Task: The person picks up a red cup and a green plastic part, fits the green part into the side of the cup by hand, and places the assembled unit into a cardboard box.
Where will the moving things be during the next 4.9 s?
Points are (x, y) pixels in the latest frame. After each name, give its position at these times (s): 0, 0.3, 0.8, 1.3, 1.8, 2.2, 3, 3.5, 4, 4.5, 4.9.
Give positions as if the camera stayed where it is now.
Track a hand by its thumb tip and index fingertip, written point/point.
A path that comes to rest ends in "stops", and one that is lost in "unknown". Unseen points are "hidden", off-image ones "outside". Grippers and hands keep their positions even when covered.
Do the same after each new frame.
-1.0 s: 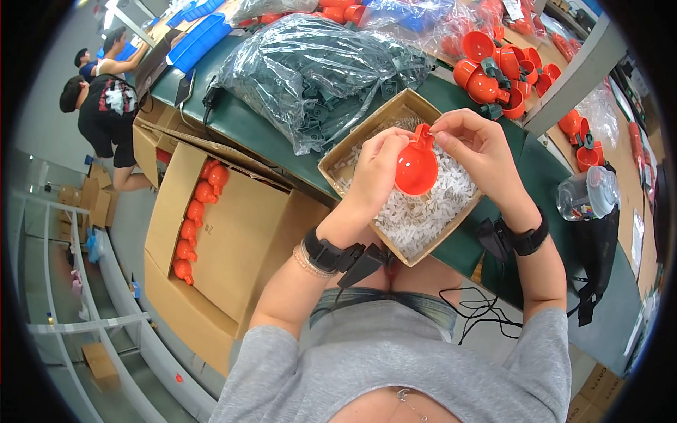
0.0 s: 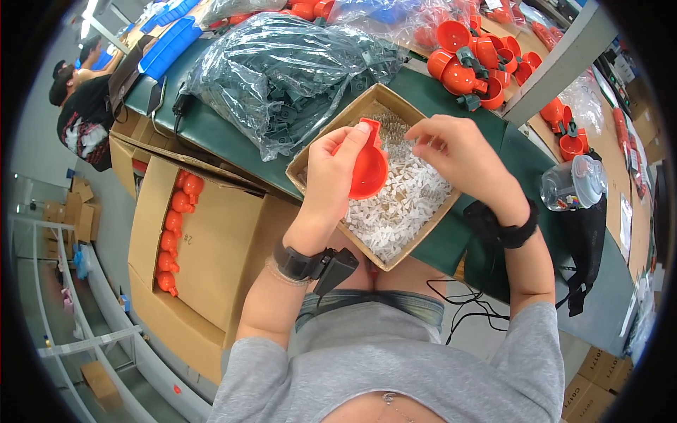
red plastic cup: (367, 169) (366, 169) (375, 168) (390, 169) (393, 174) (392, 167) (388, 175) (414, 187) (413, 185) (410, 182) (412, 165)
green plastic part: hidden hidden hidden hidden hidden hidden hidden (296, 85) (330, 78) (458, 102) (469, 119)
left hand: (363, 128)/(376, 138) (361, 125)/(374, 138) (368, 125)/(384, 140) (374, 127)/(394, 139) (387, 140)/(402, 132) (381, 136)/(403, 127) (386, 153)/(416, 141) (409, 168)/(443, 166) (411, 163)/(442, 163) (408, 152)/(437, 158) (404, 139)/(427, 136)
right hand: (417, 149)/(414, 138) (432, 177)/(429, 164) (401, 202)/(393, 190) (436, 143)/(434, 136) (424, 137)/(421, 121) (416, 140)/(416, 130) (390, 79)/(378, 71) (316, 106)/(300, 101) (340, 86)/(323, 79) (450, 108)/(451, 93) (456, 121)/(449, 109)

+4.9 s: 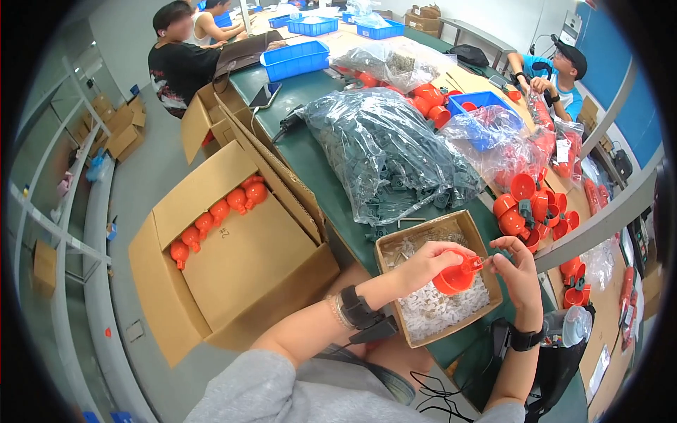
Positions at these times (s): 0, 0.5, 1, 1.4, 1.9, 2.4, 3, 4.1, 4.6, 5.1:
red plastic cup: (455, 276) (447, 272) (444, 273) (443, 274) (437, 275) (447, 254) (437, 250) (553, 224) stops
green plastic part: (506, 257) (495, 250) (482, 257) (476, 258) (468, 271) (480, 265) (469, 259) (542, 226) (536, 227) (536, 227)
left hand: (458, 256)/(473, 259) (450, 245)/(465, 259) (447, 242)/(463, 257) (445, 242)/(461, 254) (437, 243)/(448, 258) (464, 269)/(458, 242) (458, 254)/(446, 240) outside outside (265, 242)/(267, 232)
right hand: (496, 255)/(495, 244) (490, 260)/(489, 237) (478, 270)/(476, 245) (473, 271)/(470, 245) (467, 285)/(462, 260) (467, 272)/(471, 252) (465, 267)/(463, 249) (549, 235)/(546, 231) (553, 234)/(549, 226) (528, 245)/(524, 234)

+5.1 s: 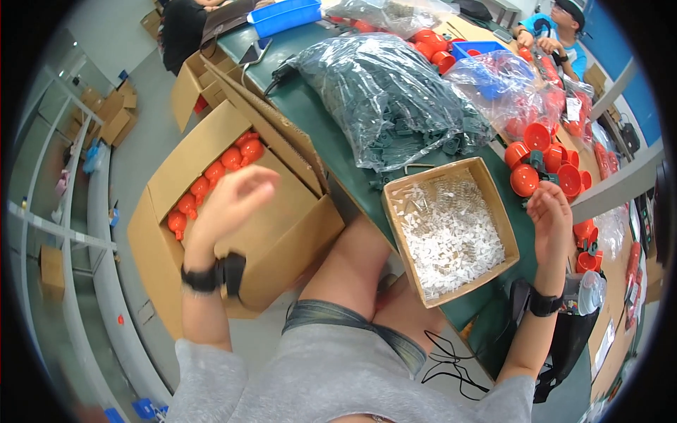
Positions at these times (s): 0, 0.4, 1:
left hand: (255, 198)/(257, 188) (204, 208)/(187, 203) (205, 209)/(182, 208)
right hand: (544, 197)/(539, 184) (457, 246)/(456, 229) (460, 248)/(466, 240)

